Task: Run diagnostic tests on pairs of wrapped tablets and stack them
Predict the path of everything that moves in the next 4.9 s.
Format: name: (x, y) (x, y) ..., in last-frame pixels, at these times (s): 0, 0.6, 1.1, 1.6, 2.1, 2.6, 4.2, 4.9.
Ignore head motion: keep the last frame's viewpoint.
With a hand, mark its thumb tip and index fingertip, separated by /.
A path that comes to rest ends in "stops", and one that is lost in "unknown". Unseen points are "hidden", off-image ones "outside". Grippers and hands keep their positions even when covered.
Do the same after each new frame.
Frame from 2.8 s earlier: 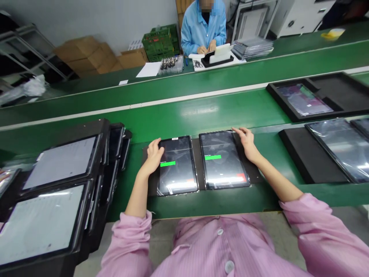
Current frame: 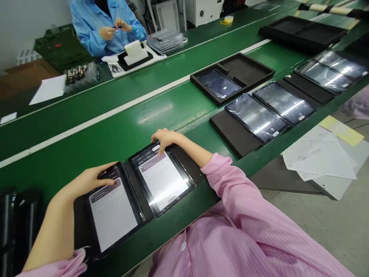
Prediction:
left hand: (117, 173)/(116, 165) (128, 172)/(120, 165) (129, 172)/(122, 168) (126, 175)/(116, 165) (118, 223)/(108, 207) (93, 217)/(84, 204) unknown
right hand: (159, 154)/(154, 142) (175, 154)/(173, 150) (175, 156)/(174, 148) (175, 152)/(178, 144) (174, 174)/(166, 168) (180, 160)/(175, 153) unknown

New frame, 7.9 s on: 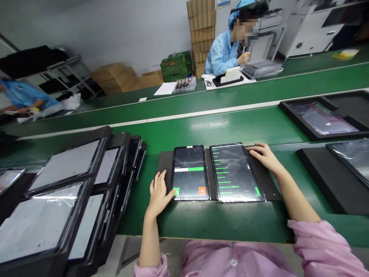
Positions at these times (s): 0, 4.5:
left hand: (171, 189)/(166, 171) (229, 213)/(239, 209)

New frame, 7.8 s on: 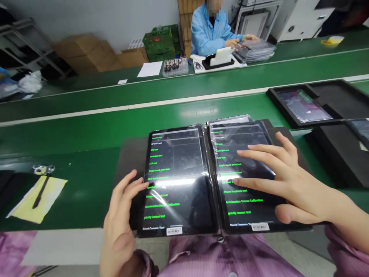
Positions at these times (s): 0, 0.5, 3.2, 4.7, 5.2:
right hand: (280, 223)/(235, 185) (289, 210)/(248, 172) (240, 114)/(231, 128) (242, 114)/(233, 123) (270, 153)/(246, 140)

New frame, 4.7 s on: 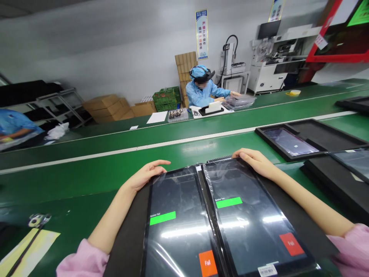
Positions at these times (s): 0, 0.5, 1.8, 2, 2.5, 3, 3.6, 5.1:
left hand: (167, 169)/(170, 165) (180, 194)/(182, 179) (173, 230)/(192, 218) (146, 210)/(183, 183) (205, 199)/(196, 180) (195, 192)/(193, 180) (187, 154)/(183, 164) unknown
right hand: (238, 153)/(233, 161) (265, 188)/(245, 177) (272, 183)/(255, 192) (271, 191)/(254, 199) (247, 154)/(230, 157) (256, 152)/(236, 163) (252, 142)/(233, 148) (236, 170)/(230, 154)

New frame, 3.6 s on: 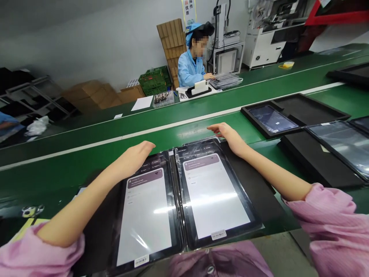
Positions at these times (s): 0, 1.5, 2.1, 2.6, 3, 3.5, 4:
right hand: (219, 125)/(206, 132) (206, 154)/(202, 139) (224, 163)/(224, 157) (223, 163)/(227, 159) (226, 161)/(227, 156) (231, 172)/(229, 157) unknown

